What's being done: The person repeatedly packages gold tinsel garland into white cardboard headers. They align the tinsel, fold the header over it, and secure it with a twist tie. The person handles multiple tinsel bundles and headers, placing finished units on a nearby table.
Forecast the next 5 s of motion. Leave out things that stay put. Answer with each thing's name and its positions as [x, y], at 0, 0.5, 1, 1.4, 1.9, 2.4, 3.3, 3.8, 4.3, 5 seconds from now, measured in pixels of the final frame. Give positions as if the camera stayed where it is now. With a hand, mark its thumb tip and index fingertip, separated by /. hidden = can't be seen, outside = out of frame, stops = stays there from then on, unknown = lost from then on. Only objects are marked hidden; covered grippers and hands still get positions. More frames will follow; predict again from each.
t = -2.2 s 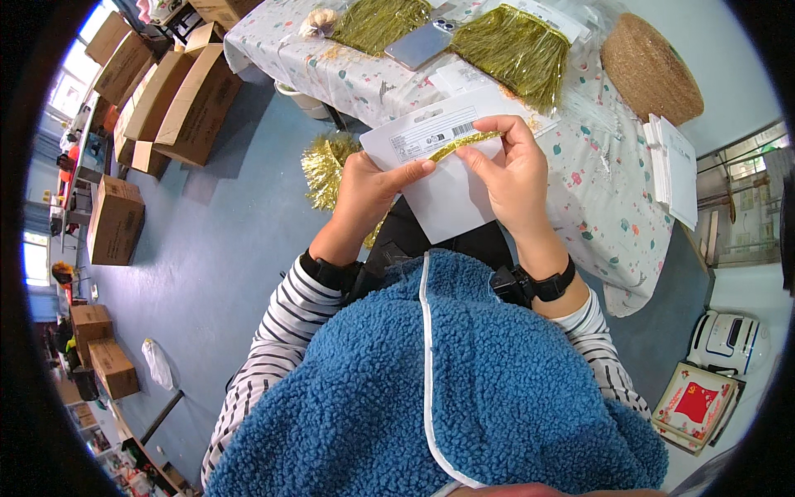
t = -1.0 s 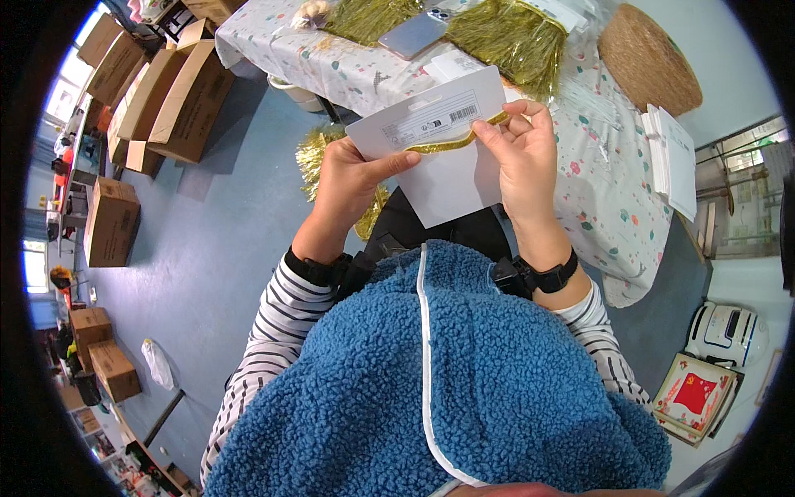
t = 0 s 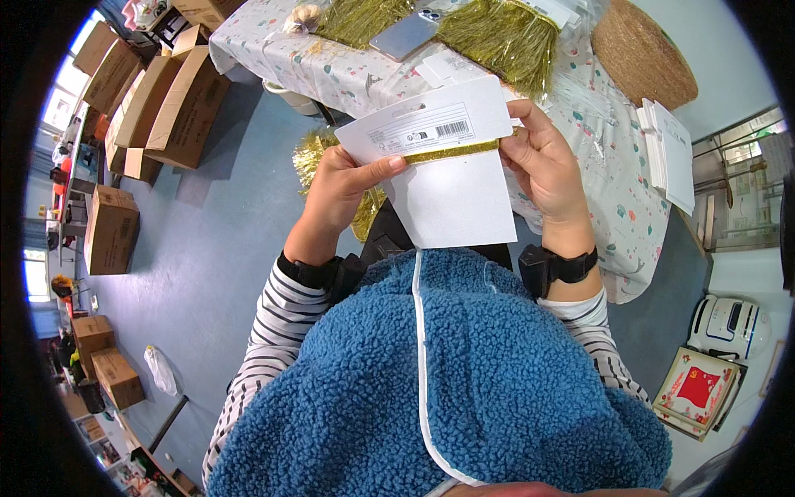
white cardboard header card: [443, 168] [444, 170] [441, 167] [438, 162] [440, 162] [466, 149] [520, 161] [535, 165] [540, 162] [540, 171]
gold tinsel garland: [450, 152] [452, 157] [452, 147] [451, 144] [448, 145] [461, 129] [511, 133] [527, 141] [532, 141] [536, 155]
left hand: [399, 163]/[403, 142] [407, 175]/[409, 145] [410, 163]/[407, 141] [408, 158]/[406, 137] [414, 160]/[411, 138] [397, 150]/[393, 153] [464, 125]/[470, 127] [456, 129]/[455, 115] [461, 131]/[463, 109] [465, 134]/[462, 110]
right hand: [506, 130]/[492, 111] [491, 129]/[481, 108] [495, 131]/[493, 115] [492, 130]/[484, 129] [490, 129]/[485, 130] [524, 115]/[517, 118] [490, 123]/[476, 127] [492, 128]/[471, 136] stops

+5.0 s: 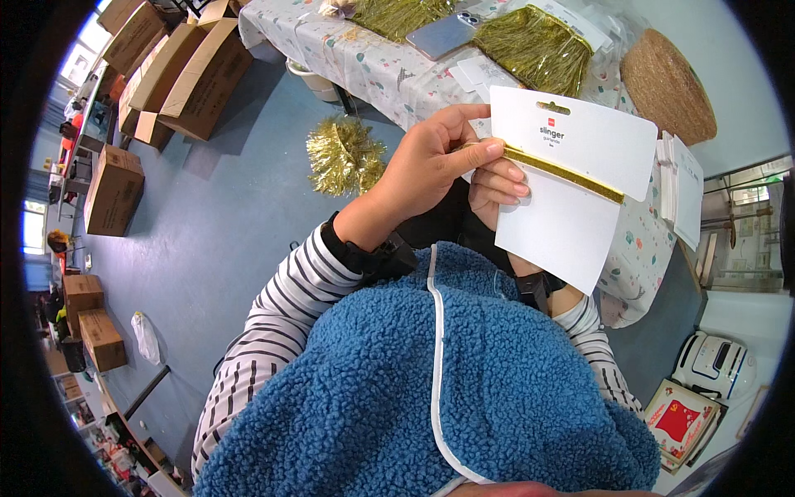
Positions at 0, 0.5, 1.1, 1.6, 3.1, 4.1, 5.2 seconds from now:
white cardboard header card: [563, 189] [553, 201] [553, 189] [508, 112] [488, 98] [496, 91] [480, 182]
gold tinsel garland: [560, 173] [549, 191] [549, 176] [503, 90] [500, 99] [505, 97] [490, 176]
left hand: [497, 142]/[494, 119] [494, 149]/[495, 132] [490, 146]/[496, 144] [446, 106]/[459, 105] [457, 130]/[456, 111] [461, 127]/[439, 96] [450, 157]/[457, 108]
right hand: [518, 140]/[502, 150] [532, 144]/[481, 132] [523, 144]/[485, 150] [519, 130]/[480, 122] [478, 127]/[476, 125] [486, 118]/[500, 113] [508, 144]/[524, 113]

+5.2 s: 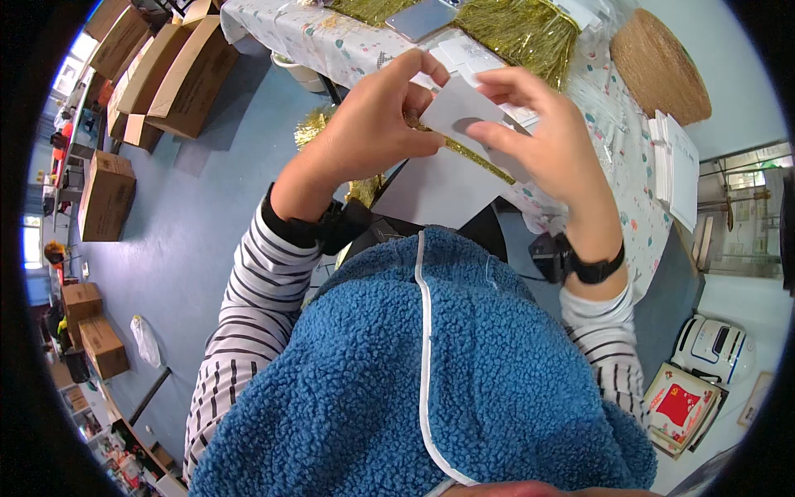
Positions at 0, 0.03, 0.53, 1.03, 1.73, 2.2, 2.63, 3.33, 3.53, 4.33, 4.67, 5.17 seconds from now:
white cardboard header card: [462, 162] [461, 164] [459, 170] [456, 173] [462, 176] [468, 177] [454, 173] [445, 172] [447, 173] [394, 123] [387, 109] [420, 52]
gold tinsel garland: [472, 155] [474, 159] [478, 164] [473, 173] [477, 177] [481, 178] [474, 170] [471, 166] [475, 166] [454, 114] [448, 111] [468, 69]
left hand: [430, 137]/[435, 87] [432, 136]/[441, 86] [445, 136]/[432, 103] [440, 155]/[412, 131] [446, 152]/[441, 141] [450, 149]/[443, 140] [444, 127]/[433, 118] [444, 112]/[427, 107] [448, 111]/[435, 106] [415, 89]/[423, 84] [426, 121]/[422, 104] [418, 131]/[422, 128]
right hand: [490, 121]/[505, 89] [479, 132]/[487, 105] [462, 128]/[448, 109] [463, 138]/[449, 121] [463, 133]/[456, 115] [466, 135]/[460, 120] [462, 138]/[454, 124] [466, 138]/[454, 122] [469, 133]/[455, 112] [480, 65]/[465, 43] [481, 49]/[465, 31] [515, 29]/[508, 10]

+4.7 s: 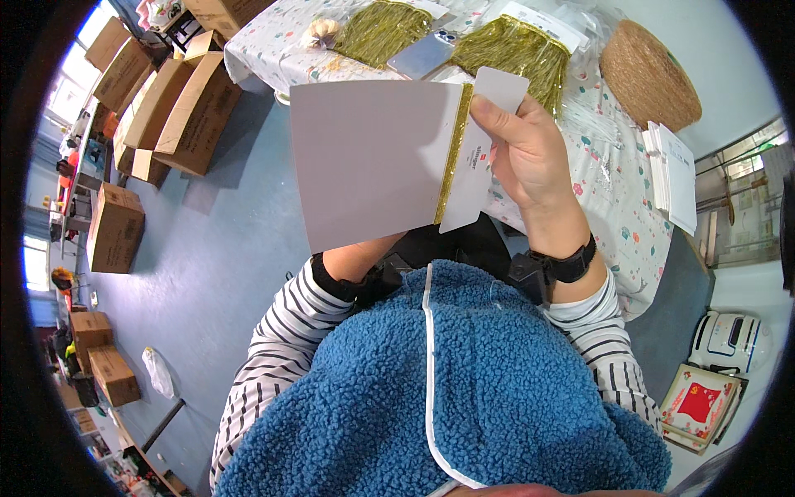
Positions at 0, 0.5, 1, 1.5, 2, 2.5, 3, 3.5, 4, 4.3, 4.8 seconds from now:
white cardboard header card: [400, 159] [424, 99] [437, 98] [443, 98] [368, 195] [357, 204] [394, 214] [444, 222] [478, 252] [494, 259] [483, 215]
gold tinsel garland: [453, 154] [469, 112] [468, 113] [473, 112] [400, 185] [388, 198] [431, 203] [464, 186] [471, 201] [460, 213] [442, 185]
left hand: [434, 162]/[428, 146] [427, 173]/[430, 169] [424, 172]/[431, 169] [426, 162]/[430, 167] [364, 176]/[369, 152] [355, 204]/[372, 154] [420, 196]/[425, 157] [450, 190]/[453, 179] [447, 170]/[461, 197] [449, 194]/[459, 197] [419, 164]/[419, 161]
right hand: [481, 97]/[465, 79] [510, 72]/[502, 51] [514, 70]/[507, 54] [524, 76]/[518, 58] [429, 224]/[428, 216] [469, 205]/[438, 186] [448, 164]/[440, 138] [497, 163]/[506, 159] [554, 170]/[560, 176] [577, 184]/[571, 196] [545, 172]/[526, 136]

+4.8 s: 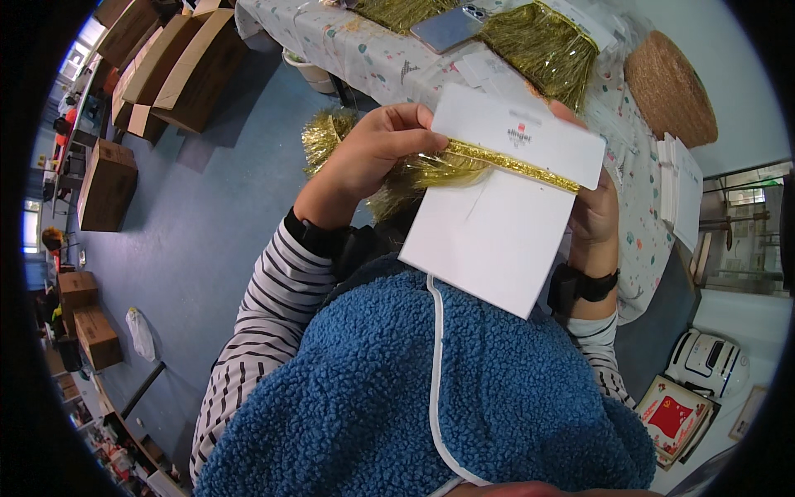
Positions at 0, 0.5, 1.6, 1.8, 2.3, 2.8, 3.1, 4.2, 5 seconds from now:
white cardboard header card: [499, 199] [500, 147] [513, 142] [511, 145] [507, 156] [504, 155] [513, 155] stops
gold tinsel garland: [460, 162] [442, 158] [477, 156] [471, 158] [459, 166] [453, 171] [453, 171] [456, 177] [456, 181]
left hand: [438, 136]/[438, 133] [432, 117]/[425, 113] [476, 160]/[485, 130] [482, 167]/[497, 138] [478, 158]/[478, 149] [470, 145]/[470, 147] [464, 146]/[453, 149] [452, 146]/[433, 149] [449, 142]/[422, 134]
right hand: [569, 164]/[553, 124] [541, 149]/[528, 125] [533, 130]/[526, 131] [533, 132]/[525, 133] [530, 142]/[522, 134] [528, 142]/[520, 134] [539, 141]/[531, 141] [556, 140]/[539, 140] [547, 126]/[540, 116]

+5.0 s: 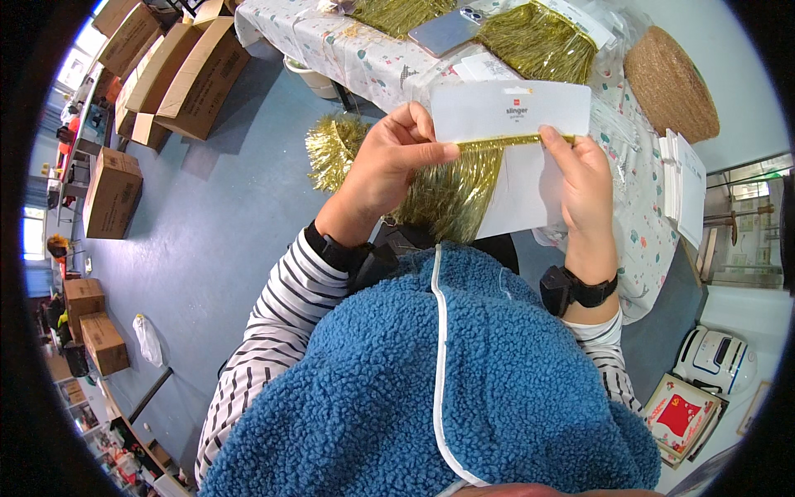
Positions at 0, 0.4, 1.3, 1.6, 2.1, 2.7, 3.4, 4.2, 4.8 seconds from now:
white cardboard header card: [512, 157] [475, 106] [520, 114] [521, 110] [520, 120] [521, 120] [521, 114] [514, 114] [504, 116]
gold tinsel garland: [457, 184] [457, 184] [479, 174] [487, 169] [499, 181] [504, 181] [494, 171] [491, 175] [483, 180]
left hand: [449, 145]/[422, 138] [458, 134]/[426, 127] [441, 143]/[440, 130] [445, 147]/[441, 129] [474, 160]/[466, 147] [472, 177]/[479, 177] [454, 146]/[449, 139] [449, 129]/[441, 137] [441, 134]/[413, 129]
right hand: [547, 126]/[539, 117] [455, 145]/[487, 117] [575, 121]/[570, 136] [581, 122]/[573, 139] [575, 121]/[571, 134] [573, 123]/[571, 134] [578, 118]/[575, 134] [586, 121]/[570, 126] [575, 117]/[565, 119]

